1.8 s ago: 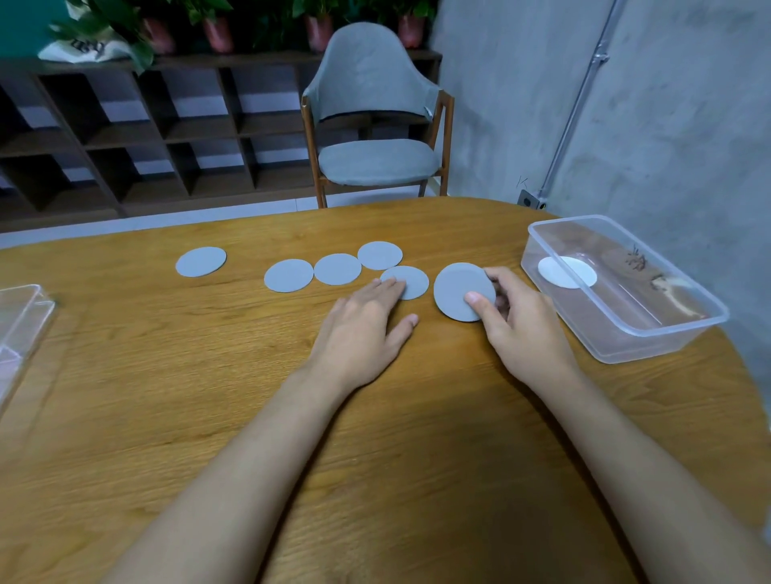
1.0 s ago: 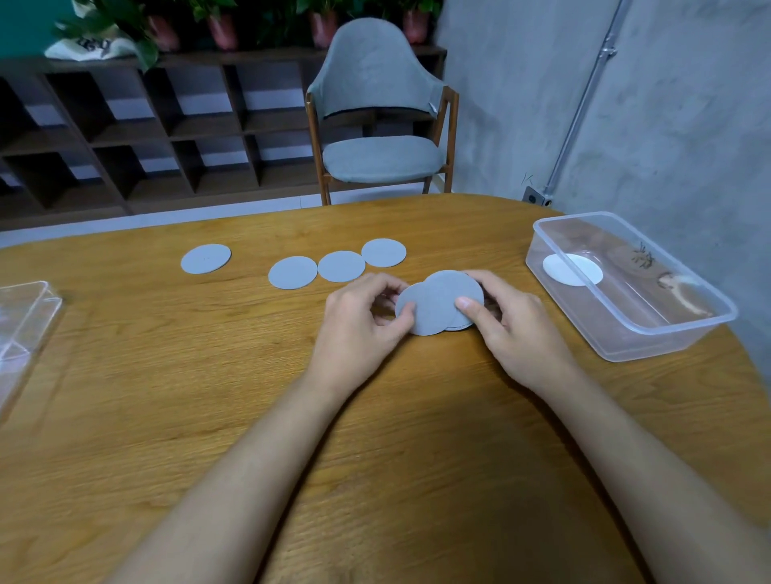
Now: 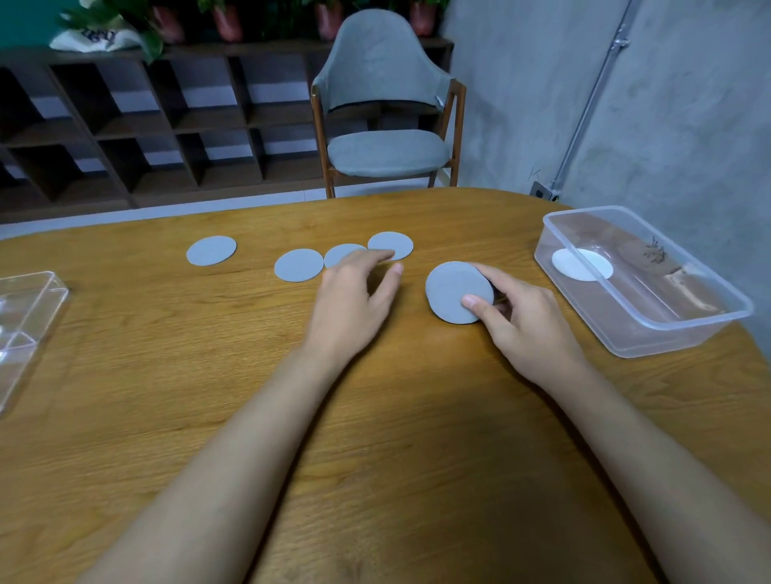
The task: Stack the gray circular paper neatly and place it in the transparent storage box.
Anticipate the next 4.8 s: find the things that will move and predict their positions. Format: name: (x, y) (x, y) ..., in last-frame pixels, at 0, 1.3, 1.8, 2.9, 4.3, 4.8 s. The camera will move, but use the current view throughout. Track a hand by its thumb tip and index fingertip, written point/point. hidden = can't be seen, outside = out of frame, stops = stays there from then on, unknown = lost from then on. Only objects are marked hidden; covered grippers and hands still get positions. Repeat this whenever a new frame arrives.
stack of gray paper circles: (459, 291) (452, 297) (432, 303) (444, 301) (430, 306) (397, 308)
gray paper circle: (390, 244) (421, 304) (429, 303) hidden hidden hidden
gray paper circle: (345, 255) (345, 255) (345, 255) (342, 263) (429, 311) hidden
left hand: (397, 266)/(393, 251) (405, 301)/(407, 289) (417, 309)/(405, 269) (372, 293)/(352, 264) (416, 316)/(411, 277) (362, 289)/(357, 275)
right hand: (469, 296)/(464, 265) (458, 303)/(454, 266) (457, 301)/(452, 260) (453, 306)/(448, 287) (441, 320)/(445, 270) (410, 310)/(403, 293)

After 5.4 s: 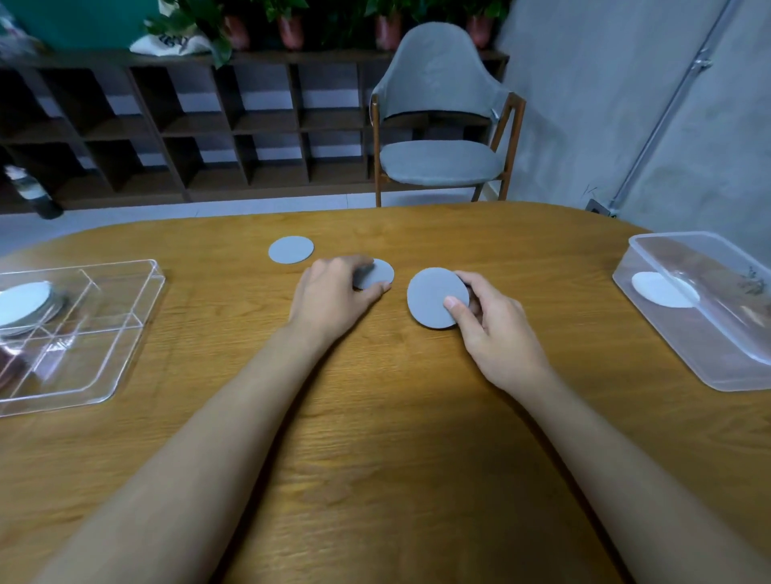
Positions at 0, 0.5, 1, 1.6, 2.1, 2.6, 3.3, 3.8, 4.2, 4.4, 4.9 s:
stack of gray paper circles: (437, 297) (403, 311) (367, 309) (360, 312) (374, 306) (376, 305) (359, 316) (343, 320) (335, 326) (305, 340) outside
gray paper circle: (372, 275) (345, 311) (356, 313) (372, 316) hidden hidden hidden hidden hidden hidden hidden
gray paper circle: (290, 249) (290, 249) (290, 249) (290, 249) (295, 248) (302, 263) (365, 325) (364, 319) hidden hidden hidden
left hand: (390, 282)/(371, 262) (335, 318)/(342, 310) (342, 313)/(342, 291) (360, 322)/(346, 289) (309, 272)/(292, 246) (292, 266)/(285, 265) (352, 332)/(342, 281) (342, 327)/(334, 279) (328, 337)/(322, 286) (303, 339)/(297, 294) (38, 390)/(56, 344)
right hand: (452, 297)/(448, 276) (423, 305)/(420, 284) (392, 308)/(386, 283) (381, 317)/(392, 271) (398, 307)/(396, 284) (398, 308)/(396, 285) (389, 319)/(377, 292) (373, 323)/(383, 278) (372, 327)/(374, 285) (354, 332)/(355, 289) (124, 367)/(136, 308)

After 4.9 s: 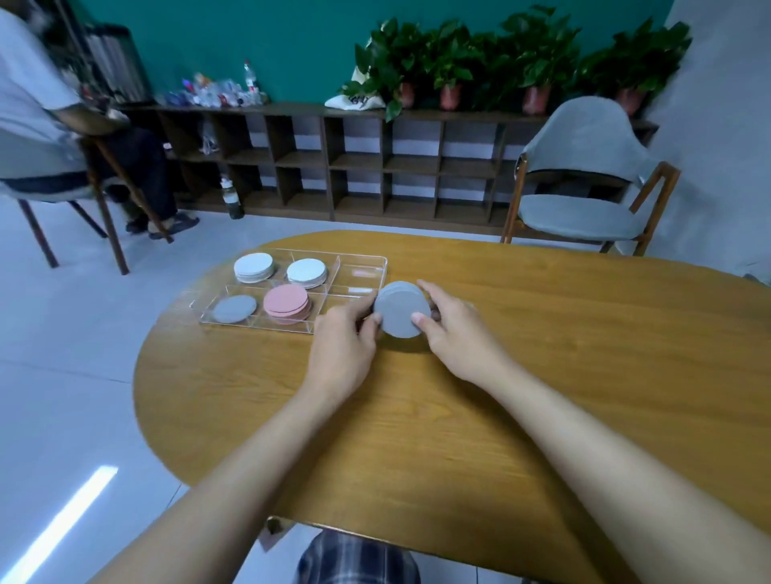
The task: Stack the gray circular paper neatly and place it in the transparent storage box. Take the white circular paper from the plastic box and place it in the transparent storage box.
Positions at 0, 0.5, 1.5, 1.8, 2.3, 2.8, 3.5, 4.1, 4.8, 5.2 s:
stack of gray paper circles: (401, 309) (266, 276) (227, 299) stops
left hand: (373, 316)/(381, 293) (244, 277)/(250, 267) (213, 294)/(216, 287) (220, 294)/(217, 292) (261, 283)/(257, 264) (531, 318)/(528, 293) outside outside outside outside/(770, 350)
right hand: (415, 314)/(418, 282) (284, 279)/(284, 262) (241, 294)/(256, 290) (236, 299)/(244, 284) (263, 279)/(270, 263) (562, 314)/(558, 292) outside outside outside outside

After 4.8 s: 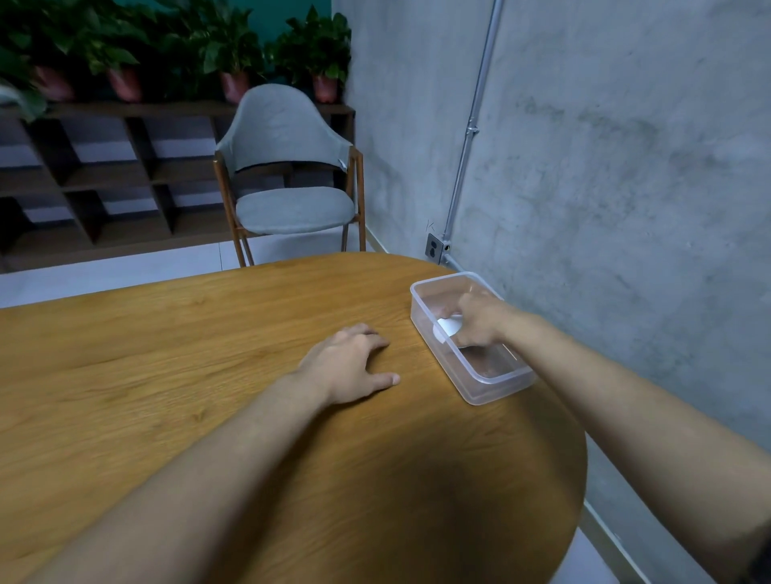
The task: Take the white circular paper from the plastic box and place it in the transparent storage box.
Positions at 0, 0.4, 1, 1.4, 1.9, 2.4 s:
white paper circle: (448, 328) (452, 330) (447, 301) (218, 354) outside outside
white paper circle: hidden hidden hidden (205, 361) outside outside
left hand: (400, 372)/(391, 332) (399, 376)/(390, 335) (388, 355)/(382, 338) (191, 364)/(209, 375) outside outside
right hand: (441, 348)/(444, 320) (448, 352)/(443, 317) (441, 328)/(440, 287) (169, 418)/(193, 322) outside outside

